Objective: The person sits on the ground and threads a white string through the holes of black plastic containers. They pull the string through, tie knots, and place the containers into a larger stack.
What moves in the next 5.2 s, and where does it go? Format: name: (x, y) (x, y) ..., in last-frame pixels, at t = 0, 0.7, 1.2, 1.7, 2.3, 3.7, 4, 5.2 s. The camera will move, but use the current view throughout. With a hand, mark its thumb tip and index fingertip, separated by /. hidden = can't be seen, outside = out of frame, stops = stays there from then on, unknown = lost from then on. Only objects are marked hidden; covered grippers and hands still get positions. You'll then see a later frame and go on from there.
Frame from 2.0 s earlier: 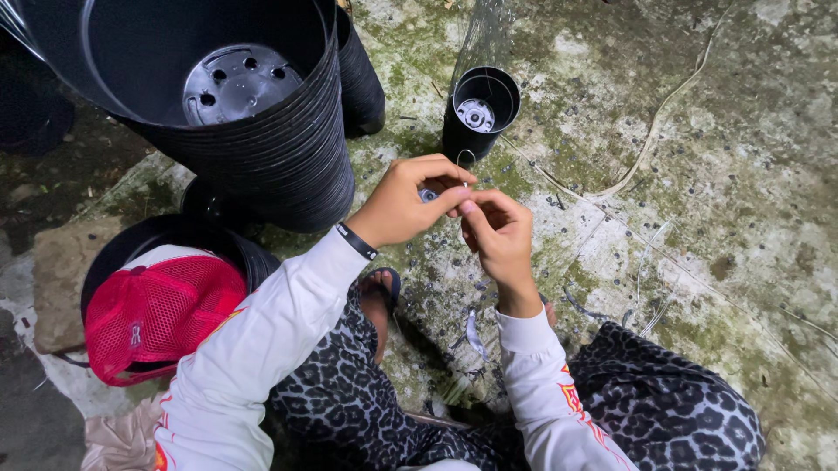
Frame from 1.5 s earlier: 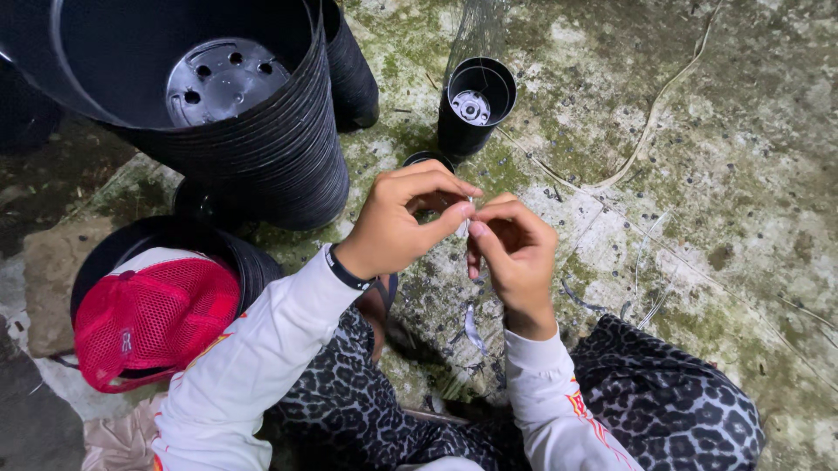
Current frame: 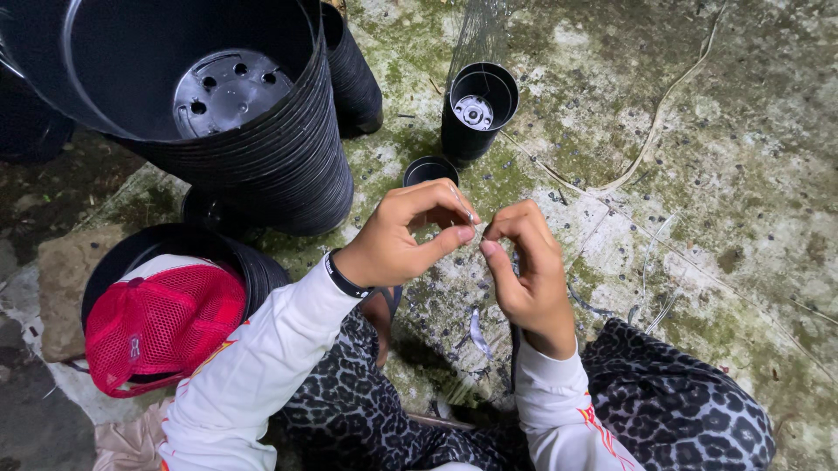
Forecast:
thin white string hanger: (477, 224) (469, 221) (464, 201) (465, 198) (473, 217) (482, 218) (480, 213) (492, 215)
left hand: (467, 234)/(469, 222) (463, 228)/(466, 209) (455, 218)/(453, 204) (466, 209)/(470, 190) (467, 216)/(472, 205) (478, 227)/(477, 216) (476, 220)/(488, 198) (474, 234)/(470, 233)
right hand: (486, 244)/(492, 242) (477, 233)/(482, 229) (523, 214)/(518, 216) (496, 220)/(495, 212) (494, 226)/(493, 227) (473, 226)/(475, 218) (471, 230)/(469, 220) (494, 221)/(494, 204)

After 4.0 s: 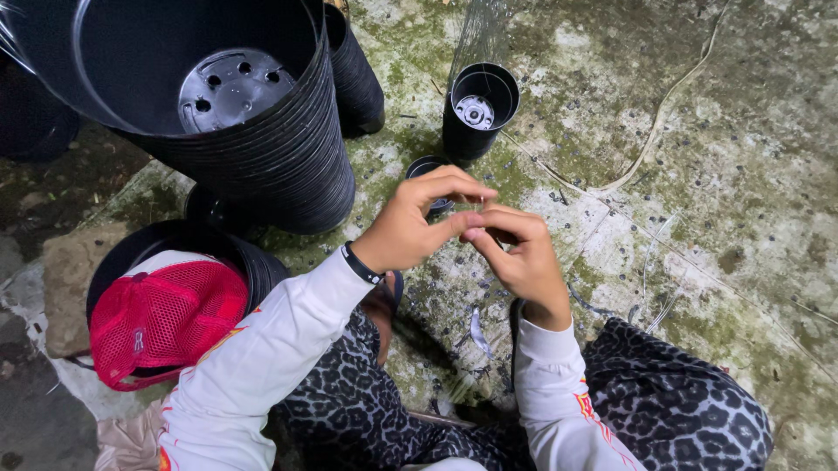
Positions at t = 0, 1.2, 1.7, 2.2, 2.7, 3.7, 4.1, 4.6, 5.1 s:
thin white string hanger: (479, 213) (491, 215) (498, 230) (500, 222) (494, 216) (478, 215) (464, 202) (457, 204) (464, 191)
left hand: (475, 221)/(487, 198) (473, 235)/(469, 233) (483, 251)/(478, 248) (486, 249)/(486, 223) (478, 230)/(485, 216) (472, 211)/(485, 175) (464, 185)/(464, 181) (461, 187)/(457, 185) (464, 198)/(460, 190)
right hand: (471, 231)/(469, 221) (494, 222)/(494, 204) (503, 235)/(503, 225) (507, 224)/(503, 222) (506, 214)/(503, 212) (475, 225)/(480, 228) (459, 216)/(470, 219) (452, 218)/(459, 217) (459, 202)/(462, 200)

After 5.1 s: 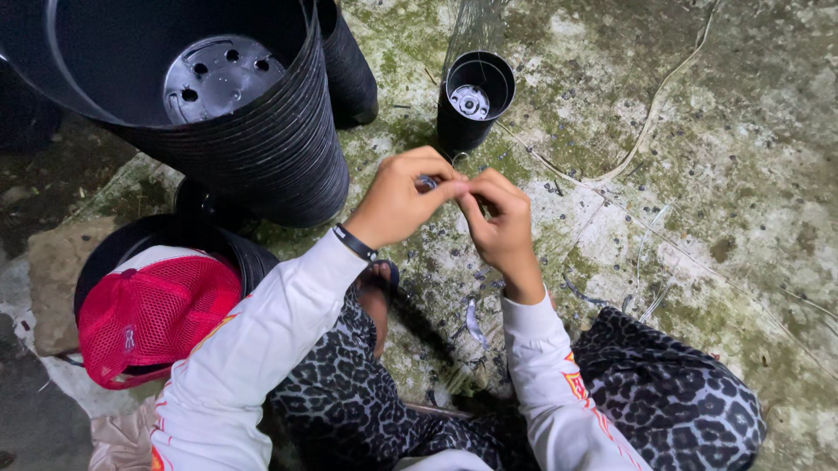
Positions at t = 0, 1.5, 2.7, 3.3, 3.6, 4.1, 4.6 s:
thin white string hanger: (462, 181) (471, 137) (487, 155) (493, 146) (531, 141) (562, 133) (571, 136)
left hand: (463, 187)/(459, 179) (388, 86)/(390, 104) (485, 154)/(496, 140) (482, 141)/(492, 125) (453, 180)/(456, 188) (440, 192)/(441, 185) (448, 203)/(447, 199)
right hand: (458, 191)/(460, 189) (559, 189)/(564, 204) (494, 180)/(491, 161) (492, 151)/(492, 154) (545, 117)/(543, 118) (601, 110)/(603, 115) (634, 103)/(628, 112)

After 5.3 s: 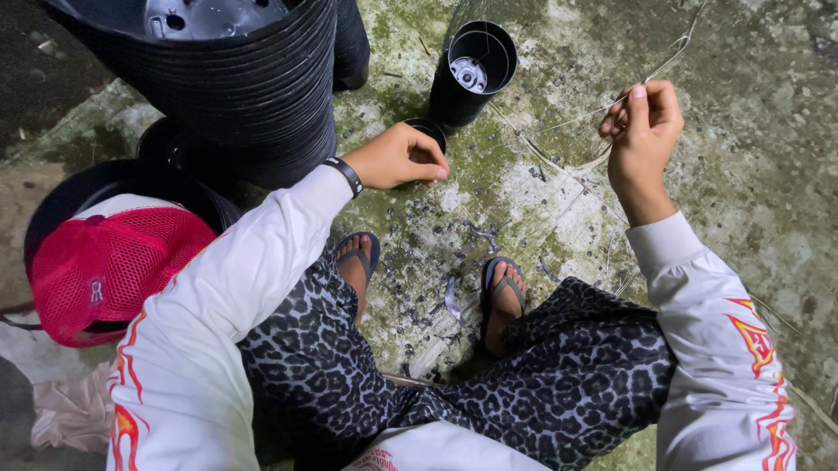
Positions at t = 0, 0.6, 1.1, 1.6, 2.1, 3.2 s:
thin white string hanger: (589, 113) (587, 116) (614, 115) (584, 116) (569, 106) hidden
small black plastic pot: (420, 141) (420, 141) (420, 141) (420, 129) (427, 138) outside
left hand: (443, 175)/(446, 174) (435, 166)/(429, 164) (446, 160)/(441, 155) (431, 164)/(431, 160) (438, 163)/(439, 166) (433, 350)/(450, 348)
right hand: (640, 85)/(634, 97) (647, 78)/(636, 95) (663, 76)/(653, 93) (597, 92)/(597, 104) (580, 87)/(583, 94) outside

